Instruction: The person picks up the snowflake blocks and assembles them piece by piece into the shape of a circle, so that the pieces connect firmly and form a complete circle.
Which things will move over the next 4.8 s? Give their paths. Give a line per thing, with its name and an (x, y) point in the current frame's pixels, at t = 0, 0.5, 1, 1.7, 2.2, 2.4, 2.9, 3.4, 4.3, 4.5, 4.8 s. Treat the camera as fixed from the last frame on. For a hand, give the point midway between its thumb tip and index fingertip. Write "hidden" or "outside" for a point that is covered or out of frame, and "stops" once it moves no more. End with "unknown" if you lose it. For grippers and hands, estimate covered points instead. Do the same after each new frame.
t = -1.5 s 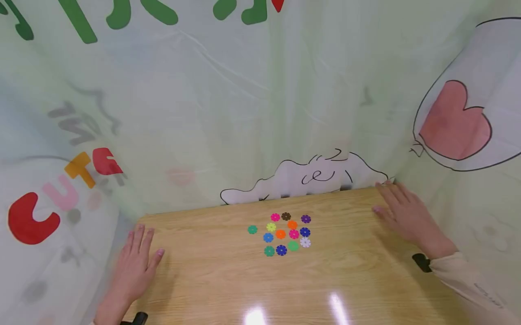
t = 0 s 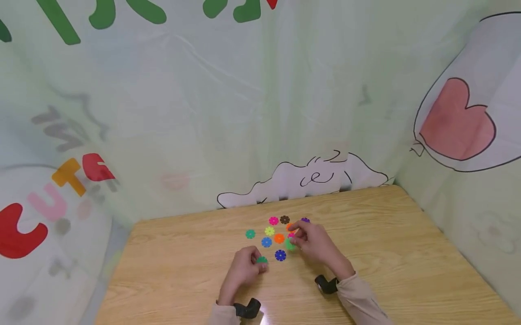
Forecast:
teal snowflake block: (262, 262) (263, 232) (269, 235) (268, 238) (271, 243) (271, 242) (257, 236) (256, 232) (265, 239) (267, 240) (269, 242)
light green snowflake block: (291, 245) (277, 227) (279, 228) (278, 231) (279, 234) (278, 234) (263, 228) (261, 224) (271, 232) (272, 233) (274, 235)
white snowflake block: (305, 247) (305, 247) (305, 247) (305, 247) (305, 247) (305, 247) (305, 247) (303, 247) (281, 221) (283, 220) (281, 224)
left hand: (278, 263) (275, 233) (283, 238) (280, 241) (283, 245) (284, 244) (271, 235) (268, 230) (276, 233) (278, 235) (280, 237)
right hand: (303, 237) (294, 224) (295, 224) (293, 229) (293, 232) (294, 231) (306, 221) (318, 246) (296, 216) stops

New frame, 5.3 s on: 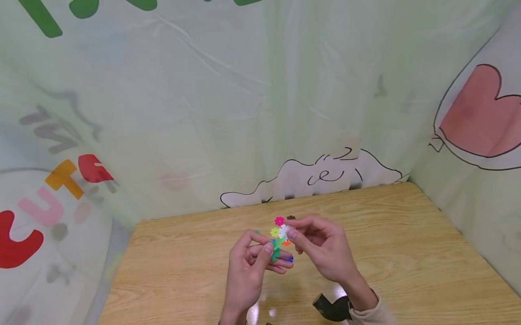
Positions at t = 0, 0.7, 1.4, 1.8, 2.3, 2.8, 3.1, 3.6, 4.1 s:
teal snowflake block: (274, 252) (265, 261) (270, 255) (277, 263) (289, 270) (285, 275) (280, 277) (276, 278) (280, 280)
light green snowflake block: (278, 244) (265, 248) (266, 243) (273, 251) (284, 257) (282, 261) (278, 262) stops
white snowflake block: (284, 233) (266, 236) (260, 231) (271, 237) (284, 243) (282, 247) (280, 248) stops
dark blue snowflake block: (289, 259) (289, 259) (289, 256) (288, 222) (288, 231) (286, 237) (284, 237) (282, 239) (282, 242)
left hand: (286, 244) (279, 237) (272, 232) (279, 235) (292, 241) (291, 243) stops
right hand: (299, 230) (301, 233) (300, 253) (303, 221) (303, 228) (301, 233) (298, 235) stops

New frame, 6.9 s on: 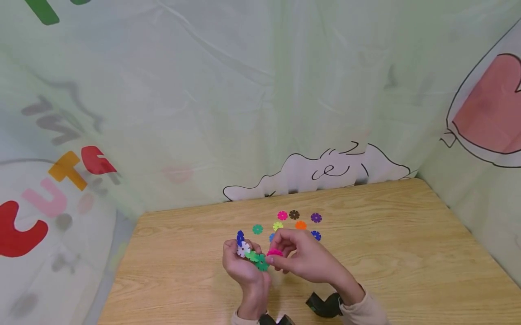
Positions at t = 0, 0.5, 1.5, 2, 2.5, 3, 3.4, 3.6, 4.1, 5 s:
teal snowflake block: (262, 264) (281, 246) (276, 249) (276, 260) (290, 273) (286, 279) (279, 279) stops
light green snowflake block: (253, 256) (271, 244) (266, 245) (269, 252) (283, 261) (282, 266) (277, 265) (276, 265) (273, 267) (273, 268)
white snowflake block: (243, 249) (260, 241) (255, 240) (263, 242) (281, 248) (282, 253) (281, 252) (281, 251) (277, 254) (273, 255)
dark blue snowflake block: (240, 238) (254, 233) (250, 230) (260, 230) (280, 235) (282, 239) (285, 239) (285, 240) (282, 243) (276, 245)
pink snowflake block: (275, 254) (293, 237) (290, 237) (298, 223) (289, 226) (290, 229) (295, 229) (294, 230) (291, 235) (282, 239)
left hand: (249, 246) (266, 237) (258, 233) (267, 234) (286, 237) (288, 239) (291, 237) (292, 238) (289, 239) (281, 240)
right hand: (282, 257) (299, 241) (296, 242) (303, 231) (301, 220) (302, 223) (306, 220) (305, 222) (302, 228) (293, 233)

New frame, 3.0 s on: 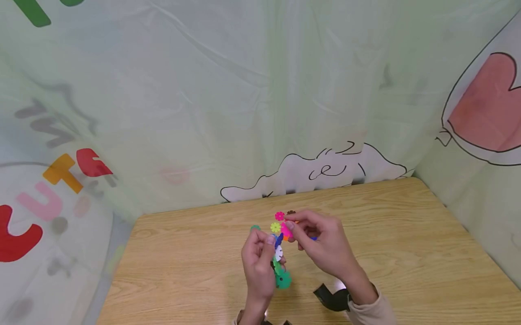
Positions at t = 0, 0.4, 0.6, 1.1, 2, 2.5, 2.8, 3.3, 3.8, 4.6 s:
teal snowflake block: (282, 280) (276, 280) (276, 280) (274, 281) (275, 282) (261, 273) (261, 271) (262, 273) (273, 279) (275, 285)
light green snowflake block: (278, 267) (274, 266) (273, 266) (270, 268) (270, 269) (255, 260) (254, 260) (255, 263) (267, 269) (269, 273)
white snowflake block: (278, 254) (278, 252) (277, 252) (274, 255) (270, 256) (257, 248) (251, 249) (250, 251) (264, 255) (266, 259)
dark blue snowflake block: (279, 240) (282, 240) (281, 241) (279, 244) (272, 246) (258, 238) (253, 237) (251, 240) (263, 245) (266, 249)
pink snowflake block: (287, 229) (292, 230) (290, 231) (287, 235) (279, 240) (266, 228) (259, 226) (255, 229) (268, 233) (271, 236)
dark blue snowflake block: (312, 236) (312, 236) (312, 236) (312, 236) (312, 236) (312, 236) (311, 236) (307, 231) (282, 227) (283, 230)
left hand: (285, 239) (288, 238) (289, 238) (286, 240) (278, 241) (267, 235) (263, 232) (263, 233) (277, 233) (281, 236)
right hand: (298, 223) (303, 220) (301, 223) (298, 229) (289, 234) (313, 209) (325, 230) (321, 229) (295, 229) (295, 231)

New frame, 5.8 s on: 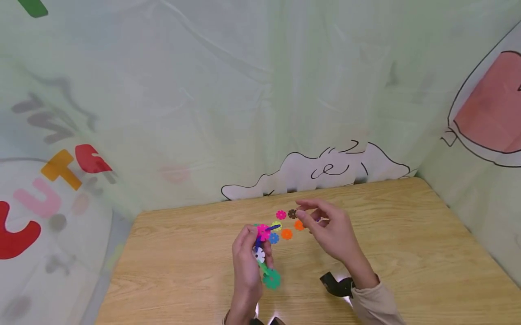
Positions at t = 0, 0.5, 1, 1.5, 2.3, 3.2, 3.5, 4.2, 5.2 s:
teal snowflake block: (272, 279) (285, 272) (288, 272) (287, 268) (289, 268) (299, 264) (289, 255) (301, 271) (298, 288)
light green snowflake block: (265, 268) (276, 265) (279, 265) (277, 263) (278, 264) (285, 260) (277, 254) (289, 266) (286, 280)
white snowflake block: (260, 255) (266, 255) (267, 256) (265, 256) (266, 259) (272, 257) (264, 253) (277, 261) (278, 268)
dark blue snowflake block: (258, 244) (264, 244) (266, 244) (260, 244) (260, 246) (266, 245) (257, 242) (272, 250) (274, 256)
pink snowflake block: (263, 233) (265, 231) (267, 231) (261, 232) (260, 234) (262, 234) (252, 231) (269, 237) (275, 243)
dark blue snowflake block: (274, 227) (274, 224) (275, 223) (266, 223) (266, 223) (266, 224) (255, 220) (275, 225) (280, 234)
orange snowflake block: (287, 234) (287, 235) (292, 237) (294, 240) (298, 222) (300, 223) (303, 238) (305, 227) (290, 224)
left hand: (272, 234) (274, 234) (277, 233) (273, 232) (269, 233) (275, 235) (266, 232) (278, 236) (286, 237)
right hand: (306, 212) (293, 236) (300, 238) (303, 240) (297, 225) (298, 228) (303, 244) (303, 228) (301, 222)

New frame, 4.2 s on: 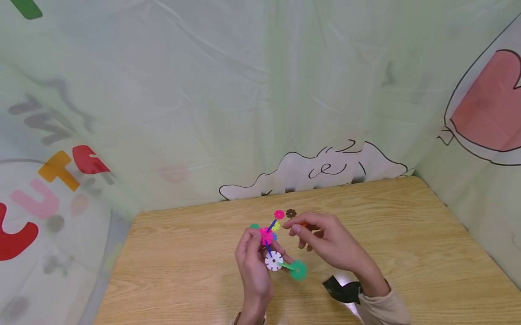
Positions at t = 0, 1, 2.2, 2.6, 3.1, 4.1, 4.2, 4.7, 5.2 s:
teal snowflake block: (297, 270) (294, 287) (304, 283) (295, 277) (298, 282) (299, 290) stops
light green snowflake block: (286, 265) (283, 279) (291, 280) (282, 276) (285, 280) (286, 287) stops
white snowflake block: (274, 261) (275, 267) (278, 277) (269, 274) (272, 278) (273, 283) (274, 284) (274, 284) (278, 286)
dark blue snowflake block: (269, 249) (271, 256) (271, 267) (263, 264) (265, 267) (268, 272) (268, 272) (268, 272) hidden
pink snowflake block: (266, 237) (272, 243) (268, 254) (259, 252) (262, 254) (266, 258) (266, 258) (265, 258) (260, 256)
dark blue snowflake block: (272, 225) (277, 234) (269, 242) (259, 240) (262, 243) hidden hidden hidden hidden
orange snowflake block: (301, 227) (286, 224) (272, 230) (263, 229) (266, 231) (273, 234) (272, 234) (271, 235) (278, 238)
orange snowflake block: (295, 224) (295, 224) (295, 224) (297, 226) (301, 224) (285, 231) (285, 231) (286, 231) (287, 237)
left hand: (275, 235) (283, 237) (281, 235) (272, 234) (275, 234) (281, 237) (281, 237) (281, 237) (289, 239)
right hand: (300, 228) (297, 222) (301, 210) (304, 226) (309, 224) (299, 233) (299, 233) (299, 234) (300, 238)

